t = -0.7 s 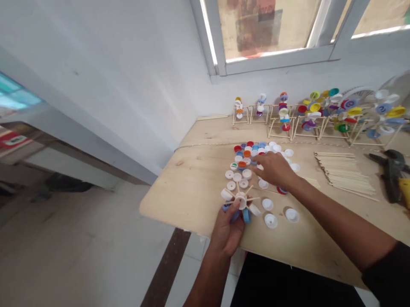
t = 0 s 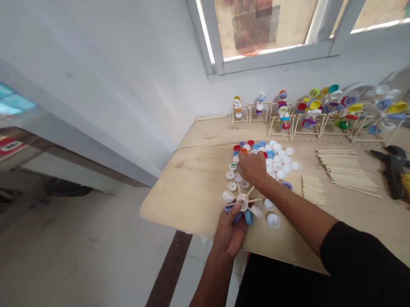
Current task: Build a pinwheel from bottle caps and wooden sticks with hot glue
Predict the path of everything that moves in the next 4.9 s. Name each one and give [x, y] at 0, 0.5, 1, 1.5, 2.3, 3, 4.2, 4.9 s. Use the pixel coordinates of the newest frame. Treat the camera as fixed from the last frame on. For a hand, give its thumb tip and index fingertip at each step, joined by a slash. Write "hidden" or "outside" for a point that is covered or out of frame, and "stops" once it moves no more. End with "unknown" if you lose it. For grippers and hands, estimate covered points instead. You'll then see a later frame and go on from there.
bottle-cap pinwheel with wooden spokes: [242, 204] [266, 236] [270, 219] [258, 222] [257, 212] [260, 216] [292, 229] [289, 229]
orange bottle cap: [275, 177] [304, 188] [292, 193] stops
white bottle cap: [295, 214] [295, 214] [295, 214] [297, 215] [278, 209] [278, 209] hidden hidden
left hand: [240, 201]/[239, 197] [264, 235]/[265, 225] [270, 220]/[269, 209] [254, 223]/[254, 218] [254, 212]/[255, 206] [257, 216]/[255, 211] [296, 229]/[286, 221] [293, 229]/[284, 222]
right hand: [242, 163]/[242, 159] [299, 194]/[294, 182] [290, 196]/[287, 187] [301, 217]/[300, 212] [300, 205]/[299, 205] [282, 182]/[286, 178] [369, 241]/[360, 229] [324, 229]/[313, 219]

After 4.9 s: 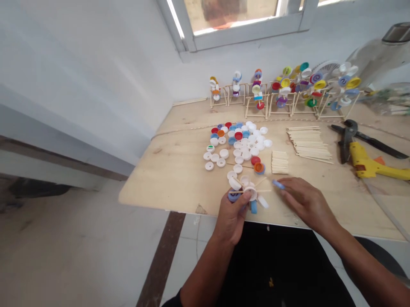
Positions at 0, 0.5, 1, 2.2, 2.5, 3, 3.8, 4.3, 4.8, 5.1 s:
bottle-cap pinwheel with wooden spokes: [250, 194] [257, 197] [259, 196] [266, 199] [265, 199] [263, 201] [270, 195] [259, 194] [240, 195] [225, 192]
lavender-blue bottle cap: [278, 185] [282, 193] [279, 196] [284, 202] [285, 202] [281, 204] [282, 208] [270, 208] [251, 204] [237, 200]
left hand: [251, 193]/[247, 189] [260, 196]/[255, 194] [261, 195]/[257, 194] [267, 196]/[265, 199] [267, 195]/[265, 199] [268, 201]/[262, 198] [259, 207]/[257, 188] [262, 200]/[264, 189] [242, 196]/[241, 190] [224, 192]/[223, 190]
right hand: [282, 192]/[275, 186] [288, 201]/[277, 195] [288, 207]/[275, 197] [285, 207]/[279, 204] [285, 207]/[278, 203] [299, 200]/[292, 191] [275, 196]/[270, 193] [263, 197]/[261, 197] [264, 191]/[261, 185] [262, 184]/[258, 176]

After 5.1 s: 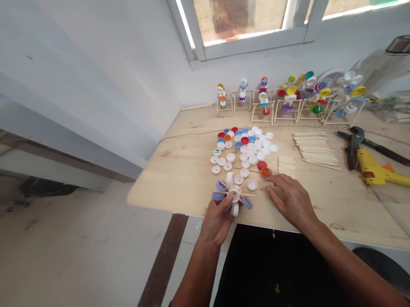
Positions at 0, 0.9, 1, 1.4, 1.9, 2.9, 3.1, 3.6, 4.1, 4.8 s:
bottle-cap pinwheel with wooden spokes: [233, 195] [235, 199] [235, 199] [238, 203] [239, 205] [242, 206] [241, 206] [245, 199] [247, 199] [260, 203]
orange bottle cap: [266, 172] [273, 183] [277, 182] [286, 196] [285, 197] [285, 200] [281, 202] [274, 199] stops
lavender-blue bottle cap: [247, 203] [248, 206] [247, 207] [250, 210] [252, 212] [255, 213] [254, 213] [259, 206] [261, 204] [264, 206]
left hand: [233, 195]/[231, 193] [236, 199]/[232, 194] [236, 200]/[233, 195] [238, 203]/[235, 197] [241, 207]/[236, 198] [246, 208]/[240, 199] [245, 208]/[239, 199] [248, 203]/[243, 195] [250, 201]/[246, 193] [265, 211]/[265, 195]
right hand: [269, 188]/[266, 180] [270, 185]/[268, 175] [274, 187]/[272, 176] [286, 200]/[284, 188] [285, 200]/[282, 189] [283, 202]/[280, 190] [280, 205]/[276, 192] [273, 202]/[270, 193] [276, 203]/[271, 193] [264, 206]/[263, 199]

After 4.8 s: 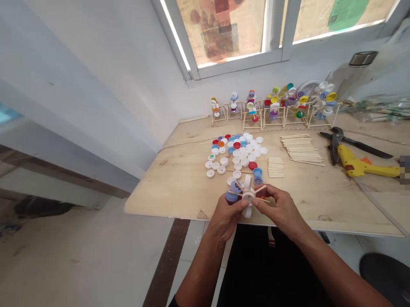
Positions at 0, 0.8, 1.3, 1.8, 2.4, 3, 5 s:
bottle-cap pinwheel with wooden spokes: [248, 198] [242, 197] [240, 194] [242, 197] [244, 198] [243, 198] [238, 198]
yellow hot glue gun: [353, 164] [349, 162] [359, 161] [328, 200] [296, 217] [293, 216] [335, 185]
left hand: [251, 202]/[253, 190] [243, 198]/[240, 191] [241, 195]/[238, 190] [246, 200]/[239, 193] [247, 204]/[238, 193] [247, 204]/[238, 193] [240, 200]/[235, 192]
right hand: [252, 200]/[252, 195] [365, 171]/[360, 161] [359, 166]/[371, 162] [311, 209]/[306, 203] [287, 229]/[286, 224] [284, 224]/[286, 225] [325, 192]/[335, 192]

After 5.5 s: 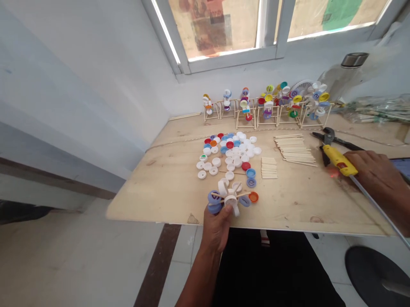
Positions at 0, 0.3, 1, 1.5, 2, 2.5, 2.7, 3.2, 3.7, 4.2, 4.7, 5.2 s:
lavender-blue bottle cap: [245, 201] [244, 200] [242, 200] [239, 200] [240, 199] [243, 204] [245, 207] [250, 211] stops
lavender-blue bottle cap: [251, 182] [251, 182] [251, 182] [251, 183] [257, 181] [264, 196] [261, 194] [256, 194] [253, 197] stops
left hand: [232, 205]/[226, 194] [233, 205]/[227, 195] [228, 202]/[222, 193] [224, 200]/[221, 194] [224, 201]/[221, 195] [228, 204]/[224, 197] [230, 206]/[226, 196] [235, 206]/[233, 197] [236, 205]/[235, 196] [236, 203]/[236, 196] [236, 200]/[237, 196] [236, 199]/[238, 196]
right hand: [339, 168]/[343, 160] [341, 170]/[338, 160] [278, 198]/[278, 205] [256, 186]/[253, 183] [257, 185]/[256, 181] [267, 198]/[261, 196] [264, 194]/[259, 193] [261, 196]/[256, 196] [258, 203]/[254, 199] [259, 206]/[253, 204] stops

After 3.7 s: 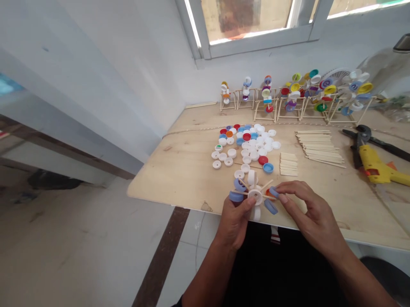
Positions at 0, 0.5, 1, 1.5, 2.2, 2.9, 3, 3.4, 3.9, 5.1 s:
bottle-cap pinwheel with wooden spokes: [255, 197] [255, 195] [255, 193] [256, 193] [262, 205] [261, 205] [261, 202] [256, 199] [241, 192] [251, 191]
lavender-blue bottle cap: [271, 206] [270, 207] [271, 207] [271, 207] [270, 218] [263, 221] [262, 217] [256, 215] [246, 206] [258, 204]
lavender-blue bottle cap: [274, 193] [273, 196] [275, 196] [274, 196] [281, 211] [275, 218] [273, 215] [268, 213] [256, 202] [270, 200]
left hand: [256, 199]/[254, 190] [256, 196]/[255, 190] [256, 194]/[255, 190] [256, 193]/[256, 189] [267, 207]/[264, 195] [263, 210]/[261, 194] [260, 209]/[258, 190] [256, 202]/[253, 194] [243, 195]/[238, 188] [256, 196]/[249, 187]
right hand: [280, 200]/[274, 195] [281, 203]/[274, 200] [276, 203]/[274, 197] [278, 201]/[273, 200] [284, 201]/[277, 194] [274, 204]/[272, 206] [274, 202]/[273, 204] [273, 199]/[270, 201] [271, 200]/[270, 199] [354, 190]/[349, 180]

